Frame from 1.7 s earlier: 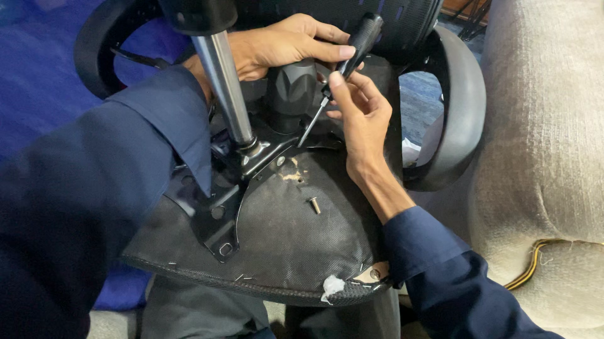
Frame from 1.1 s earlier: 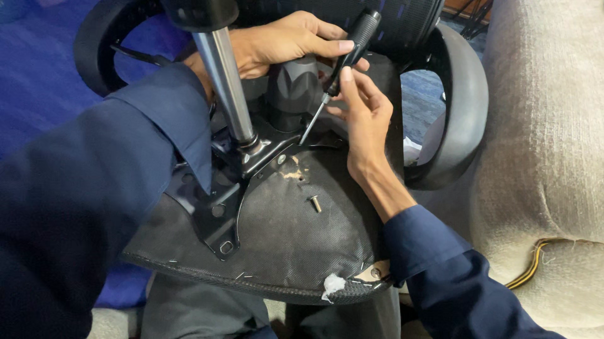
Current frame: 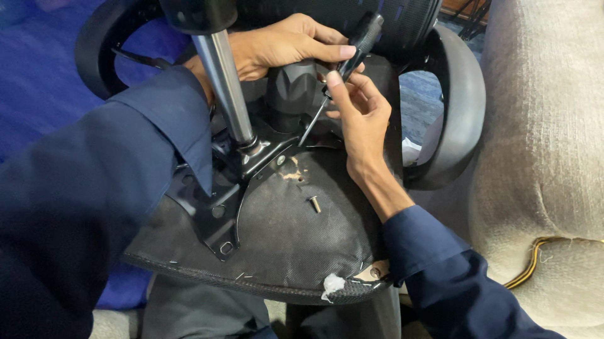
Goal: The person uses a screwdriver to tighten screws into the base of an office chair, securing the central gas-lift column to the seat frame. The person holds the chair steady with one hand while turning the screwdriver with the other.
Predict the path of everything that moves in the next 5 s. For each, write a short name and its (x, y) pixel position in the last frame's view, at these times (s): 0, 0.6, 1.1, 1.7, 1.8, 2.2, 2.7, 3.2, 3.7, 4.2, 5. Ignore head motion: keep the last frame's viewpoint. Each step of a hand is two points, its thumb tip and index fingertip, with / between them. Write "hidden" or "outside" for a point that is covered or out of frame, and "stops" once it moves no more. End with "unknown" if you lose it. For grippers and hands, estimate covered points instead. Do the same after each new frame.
right hand: (333, 81)/(332, 79) (336, 81)/(334, 74) (337, 81)/(336, 78) (344, 78)/(333, 76) (346, 79)/(332, 75) (335, 80)/(336, 73) (328, 84)/(333, 78) (331, 83)/(336, 75) (334, 82)/(337, 74) (333, 81)/(335, 73) (344, 79)/(332, 79)

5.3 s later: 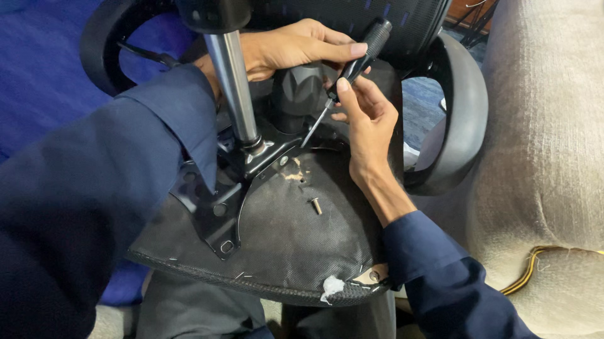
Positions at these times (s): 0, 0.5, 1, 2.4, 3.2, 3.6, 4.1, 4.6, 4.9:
black-handled screwdriver: (348, 76) (345, 74) (348, 75) (350, 76) (351, 84) (353, 80) (351, 79) (353, 79) (359, 88)
left hand: (360, 53)/(354, 75) (361, 56)/(364, 72) (359, 56)/(367, 70) (307, 5)/(321, 26) (311, 123)/(308, 107) (333, 126)/(322, 110) (329, 115)/(323, 113) (326, 114)/(320, 118) (330, 121)/(325, 123)
right hand: (343, 84)/(338, 77) (345, 85)/(338, 74) (350, 82)/(335, 74) (337, 85)/(340, 77) (364, 73)/(348, 56) (345, 79)/(353, 68) (345, 86)/(360, 64) (345, 87)/(351, 69) (337, 88)/(356, 73)

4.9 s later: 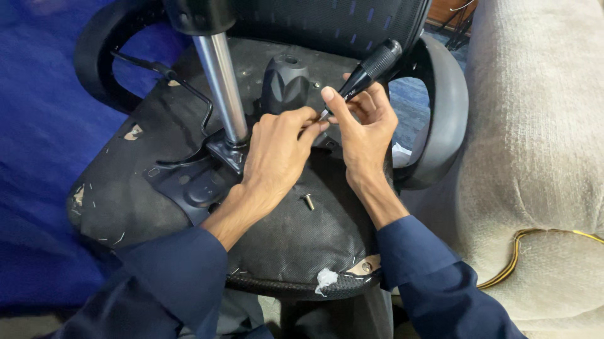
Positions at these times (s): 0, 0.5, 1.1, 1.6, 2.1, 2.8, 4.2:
black-handled screwdriver: (348, 92) (345, 86) (338, 105) (328, 103) (339, 97) (353, 102) (337, 112)
chair tilt mechanism with gas-lift column: (245, 144) (245, 144) (252, 143) (249, 139) (255, 127) (261, 115) (253, 122)
left hand: (322, 124)/(318, 126) (317, 120)/(314, 104) (251, 112)/(242, 125) (248, 91)/(240, 104) (253, 80)/(250, 94) (255, 65)/(266, 80) (259, 93)/(243, 97)
right hand: (327, 94)/(345, 79) (342, 87)/(352, 72) (326, 97)/(323, 100) (325, 88)/(316, 99) (341, 83)/(326, 78) (359, 84)/(344, 83) (342, 89)/(318, 92)

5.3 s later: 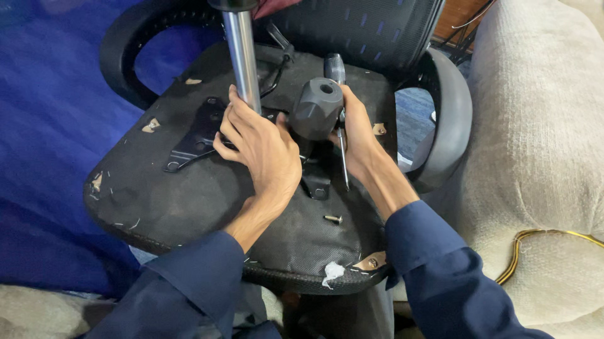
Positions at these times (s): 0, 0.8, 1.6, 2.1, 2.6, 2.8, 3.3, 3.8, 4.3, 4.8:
black-handled screwdriver: (340, 118) (344, 129) (341, 143) (340, 148) (334, 154) (335, 152) (359, 157) (366, 149) (367, 155) (328, 155)
chair tilt mechanism with gas-lift column: (266, 127) (273, 119) (268, 122) (269, 122) (266, 126) (269, 120) (270, 114) (271, 117) stops
loose metal bolt: (333, 219) (333, 219) (333, 219) (333, 219) (333, 219) (333, 219) (296, 228) (292, 201) stops
left hand: (280, 119)/(229, 91) (277, 119)/(259, 79) (271, 111)/(254, 100) (271, 112)/(257, 101) (272, 115)/(264, 109) (274, 113)/(260, 103) (271, 107)/(255, 95) (255, 145)/(233, 121) (259, 164)/(252, 165) (260, 164)/(259, 169)
right hand: (339, 86)/(322, 102) (335, 104)/(317, 117) (335, 108)/(322, 123) (333, 111)/(324, 135) (325, 121)/(316, 140) (333, 124)/(313, 133) (383, 126)/(355, 125) (394, 131)/(360, 128) (336, 126)/(361, 127) (288, 140)/(310, 147)

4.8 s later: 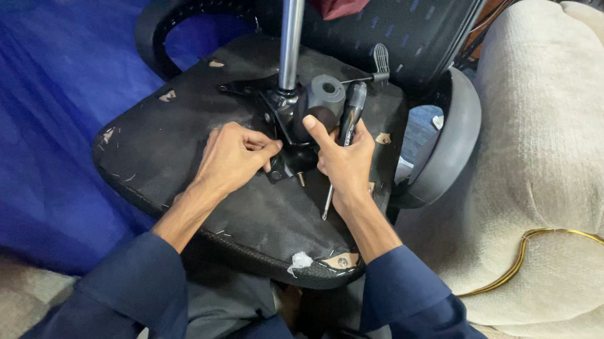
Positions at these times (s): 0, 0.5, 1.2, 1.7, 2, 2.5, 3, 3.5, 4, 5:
black-handled screwdriver: (345, 139) (356, 138) (356, 131) (354, 126) (351, 123) (352, 123) (356, 130) (363, 130) (343, 130) (349, 113)
left hand: (278, 145)/(276, 150) (291, 144)/(287, 153) (289, 149)/(281, 137) (288, 153)/(279, 137) (287, 148)/(279, 134) (284, 151)/(279, 141) (285, 152)/(275, 133) (282, 150)/(276, 120) (246, 145)/(259, 111) (312, 132)/(280, 111)
right hand: (309, 122)/(329, 131) (325, 112)/(335, 119) (324, 111)/(339, 106) (317, 109)/(334, 100) (315, 109)/(332, 96) (312, 109)/(329, 97) (322, 111)/(331, 105) (360, 98)/(345, 120) (332, 102)/(314, 107) (327, 100)/(329, 93)

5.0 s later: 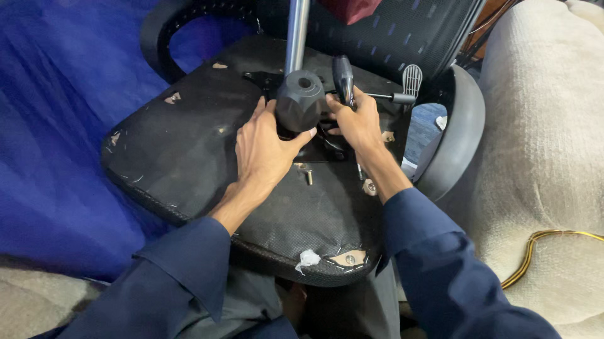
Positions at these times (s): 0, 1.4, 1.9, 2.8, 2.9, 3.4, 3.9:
black-handled screwdriver: (351, 111) (344, 116) (335, 119) (335, 135) (346, 126) (342, 157) (341, 152)
chair tilt mechanism with gas-lift column: (295, 102) (273, 105) (274, 103) (278, 106) stops
left hand: (314, 130)/(282, 110) (273, 134)/(254, 98) (286, 124)/(251, 92) (287, 133)/(260, 93) (289, 135)/(260, 97) (287, 131)/(259, 101) (286, 133)/(259, 103)
right hand: (328, 99)/(331, 92) (321, 105)/(322, 106) (311, 116)/(314, 110) (305, 135)/(315, 136) (313, 124)/(325, 129) (311, 181)/(324, 168) (315, 170)/(321, 158)

